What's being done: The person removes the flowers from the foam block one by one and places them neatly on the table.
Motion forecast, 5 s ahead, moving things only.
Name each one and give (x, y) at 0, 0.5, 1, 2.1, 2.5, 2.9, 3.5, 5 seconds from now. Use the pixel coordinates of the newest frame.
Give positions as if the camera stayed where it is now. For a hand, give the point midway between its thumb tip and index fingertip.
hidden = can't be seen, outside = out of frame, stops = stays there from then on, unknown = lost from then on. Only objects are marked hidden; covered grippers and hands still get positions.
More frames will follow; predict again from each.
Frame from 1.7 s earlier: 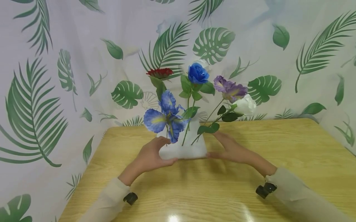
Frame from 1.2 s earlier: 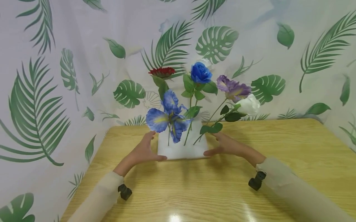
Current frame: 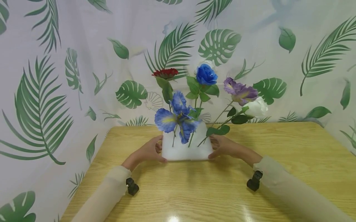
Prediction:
white foam block: (187, 144) (196, 145) (204, 145) (223, 145) (236, 144) (243, 143) stops
blue iris flower: (178, 121) (190, 121) (198, 122) (229, 123) (246, 122) (259, 121) stops
red flower with green leaves: (167, 89) (174, 91) (179, 93) (195, 95) (206, 95) (213, 95) stops
left hand: (172, 144) (181, 145) (186, 145) (204, 146) (216, 145) (223, 146) (224, 148) (234, 136)
right hand: (212, 142) (223, 144) (228, 144) (248, 144) (262, 143) (269, 141) (269, 142) (270, 144)

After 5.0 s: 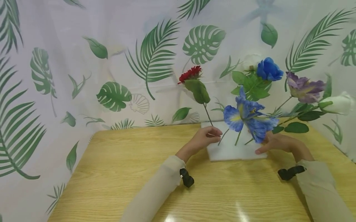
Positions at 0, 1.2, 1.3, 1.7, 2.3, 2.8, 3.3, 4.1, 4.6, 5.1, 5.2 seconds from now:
blue iris flower: (245, 119) (240, 114) (240, 115) (242, 113) (237, 108) (233, 104) (227, 99) (208, 85) (180, 78) (157, 81) (150, 83)
left hand: (223, 135) (223, 135) (223, 135) (224, 134) (222, 133) (222, 132) (220, 129) (205, 126) (184, 123) (159, 126) (154, 127)
right hand: (258, 141) (256, 141) (255, 140) (252, 141) stops

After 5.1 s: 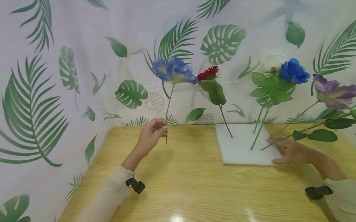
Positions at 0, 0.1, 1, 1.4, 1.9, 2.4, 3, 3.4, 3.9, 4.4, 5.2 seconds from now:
blue iris flower: (174, 81) (166, 82) (135, 100) (136, 110) (137, 118) (141, 130) (142, 133) (137, 134) (137, 134) (140, 132) (140, 132)
left hand: (174, 125) (168, 126) (142, 137) (137, 144) (135, 149) (133, 153) (134, 155) (134, 158) (135, 155) (137, 150) (166, 131)

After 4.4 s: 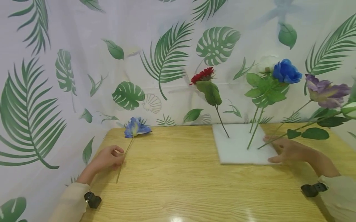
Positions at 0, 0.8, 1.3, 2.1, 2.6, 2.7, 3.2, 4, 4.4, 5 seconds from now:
left hand: (134, 151) (163, 132) (196, 122) (221, 122) (224, 123) stops

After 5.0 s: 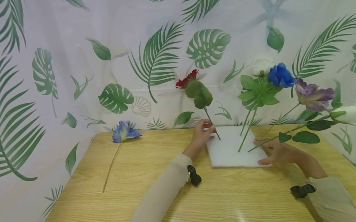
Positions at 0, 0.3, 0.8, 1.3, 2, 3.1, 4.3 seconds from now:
red flower with green leaves: (201, 97) (198, 97) (198, 96) (193, 95) (181, 93) (141, 95) (139, 122)
left hand: (215, 125) (214, 124) (213, 122) (209, 123) (198, 123) (152, 130) (136, 150)

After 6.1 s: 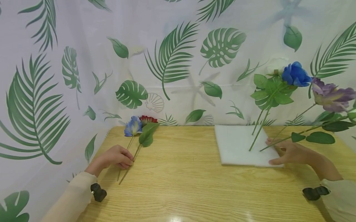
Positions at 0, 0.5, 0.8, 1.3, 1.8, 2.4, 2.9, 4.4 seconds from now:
left hand: (142, 157) (145, 158) (146, 158) (144, 158) (144, 158) (142, 157) (143, 156) (233, 128)

